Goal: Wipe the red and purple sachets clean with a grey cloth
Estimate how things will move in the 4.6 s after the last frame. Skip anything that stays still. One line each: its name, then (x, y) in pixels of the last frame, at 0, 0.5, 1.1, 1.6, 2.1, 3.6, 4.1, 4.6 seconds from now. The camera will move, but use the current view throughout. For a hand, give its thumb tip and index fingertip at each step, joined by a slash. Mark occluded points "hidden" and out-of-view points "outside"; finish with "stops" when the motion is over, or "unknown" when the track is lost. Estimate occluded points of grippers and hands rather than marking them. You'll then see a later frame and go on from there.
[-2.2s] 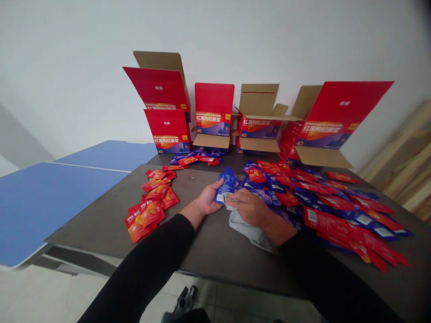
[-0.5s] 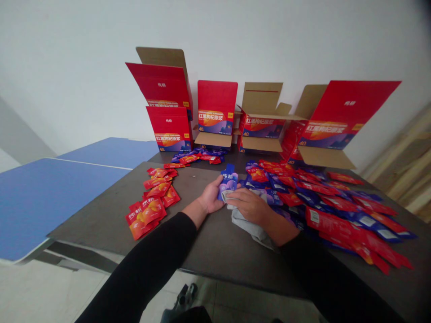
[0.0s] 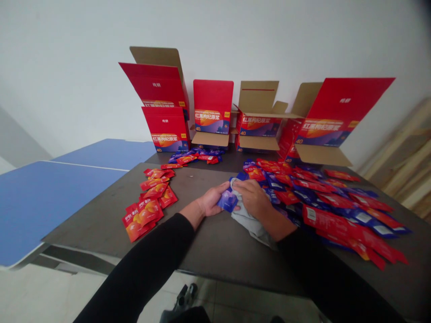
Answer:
grey cloth: (251, 223) (251, 215) (243, 228) (246, 221) stops
left hand: (231, 183)/(236, 186) (224, 178)/(235, 183) (223, 175)/(234, 191) (237, 202)/(238, 197) (230, 199)/(236, 193) unknown
right hand: (239, 192)/(230, 189) (254, 184)/(243, 177) (232, 201)/(219, 199) (246, 188)/(239, 180) (247, 186)/(241, 178) (238, 192)/(229, 187) stops

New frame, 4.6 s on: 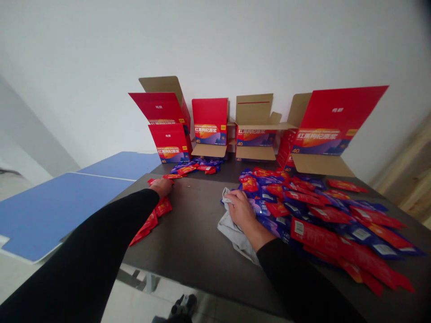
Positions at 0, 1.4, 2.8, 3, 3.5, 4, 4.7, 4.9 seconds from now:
grey cloth: (234, 231) (233, 234) (241, 236) (243, 232) (230, 244) (234, 237) (239, 228) (238, 228)
red sachet: hidden (211, 196) (219, 210) (221, 209) (216, 199) (220, 212) (212, 197) (207, 194)
left hand: (174, 186)/(171, 189) (201, 187)/(214, 183) (219, 211)/(232, 197) (218, 210)/(233, 194) (214, 184)/(225, 185) (219, 185)/(235, 195) (208, 184)/(218, 185) (200, 186)/(206, 184)
right hand: (231, 202)/(222, 197) (229, 206)/(219, 200) (236, 199)/(226, 191) (244, 196)/(234, 187) (215, 222)/(203, 221) (231, 204)/(219, 197) (242, 197)/(234, 189) (241, 197)/(234, 190)

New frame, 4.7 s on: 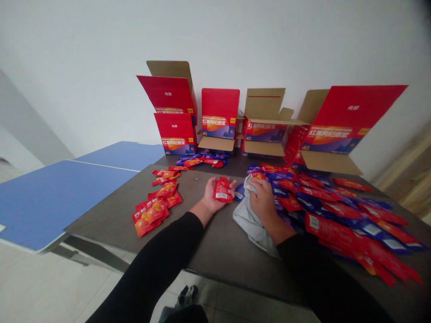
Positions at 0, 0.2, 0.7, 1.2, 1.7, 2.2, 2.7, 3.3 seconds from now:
grey cloth: (251, 222) (250, 222) (250, 221) (248, 232) (251, 227) (252, 219) (243, 235) (247, 226)
red sachet: (223, 190) (216, 187) (222, 183) (229, 189) (232, 202) (229, 196) (229, 192) (231, 207)
left hand: (218, 177)/(229, 178) (209, 179)/(216, 177) (221, 177)/(224, 174) (227, 177)/(239, 180) (236, 188)/(243, 188) (232, 183)/(243, 184) (226, 179)/(239, 182) (238, 184)/(242, 199)
right hand: (253, 191)/(246, 183) (252, 191)/(245, 184) (251, 191)/(245, 183) (237, 209)/(223, 209) (245, 195)/(234, 189) (255, 188)/(248, 179) (229, 211)/(217, 210) (248, 193)/(238, 185)

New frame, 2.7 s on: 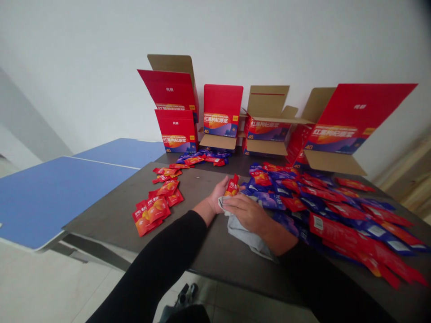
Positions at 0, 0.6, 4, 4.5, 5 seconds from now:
grey cloth: (246, 234) (250, 226) (247, 224) (247, 224) (246, 230)
red sachet: (232, 190) (233, 206) hidden hidden hidden
red sachet: hidden hidden hidden (216, 184) (226, 185)
left hand: (229, 178)/(242, 181) (241, 183)/(244, 198) unknown
right hand: (231, 210)/(220, 209) (250, 192)/(241, 184) (245, 195)/(235, 190) (246, 195)/(235, 189) (240, 202)/(231, 196)

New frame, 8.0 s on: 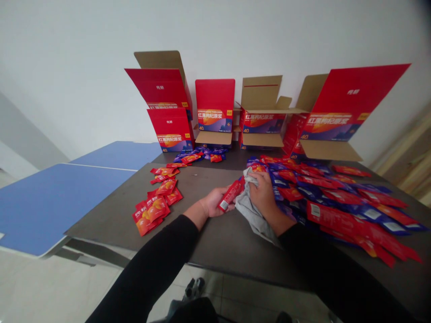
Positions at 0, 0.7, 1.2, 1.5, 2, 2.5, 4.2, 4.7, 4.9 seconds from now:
grey cloth: (251, 212) (248, 220) (249, 222) (251, 221) (248, 222) (243, 229) (245, 219) stops
red sachet: (232, 194) (224, 185) (230, 192) (229, 199) (222, 190) (227, 193) hidden hidden hidden
left hand: (234, 189)/(241, 190) (220, 175)/(231, 175) (228, 179)/(239, 181) (231, 182)/(241, 187) (222, 174)/(233, 181) (220, 173)/(232, 188) unknown
right hand: (252, 182)/(247, 175) (244, 193)/(232, 191) (236, 195)/(226, 193) (242, 188)/(232, 185) (240, 194)/(228, 192) (230, 200)/(219, 198) (242, 187)/(233, 182) (240, 187)/(234, 179) (243, 189)/(233, 183)

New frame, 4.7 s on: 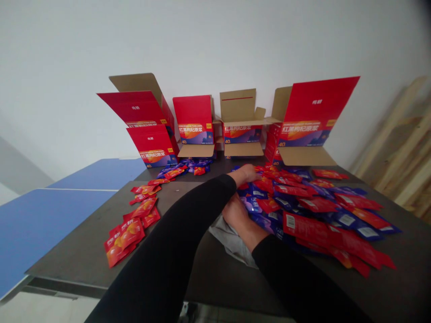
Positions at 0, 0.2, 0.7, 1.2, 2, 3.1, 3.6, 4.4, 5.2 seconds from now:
grey cloth: (227, 237) (227, 236) (226, 234) (227, 234) (227, 234) (226, 242) (229, 236) (221, 247) (228, 234)
red sachet: (199, 171) (199, 171) (199, 171) (200, 170) (203, 178) (203, 195) (210, 204) (203, 201) (207, 212)
right hand: (222, 201)/(215, 193) (224, 203)/(213, 197) (225, 203)/(213, 198) (226, 204)/(213, 197) (224, 202)/(213, 197) (216, 214)/(202, 211) (223, 203)/(211, 199) (207, 222)/(195, 222) (227, 201)/(215, 191)

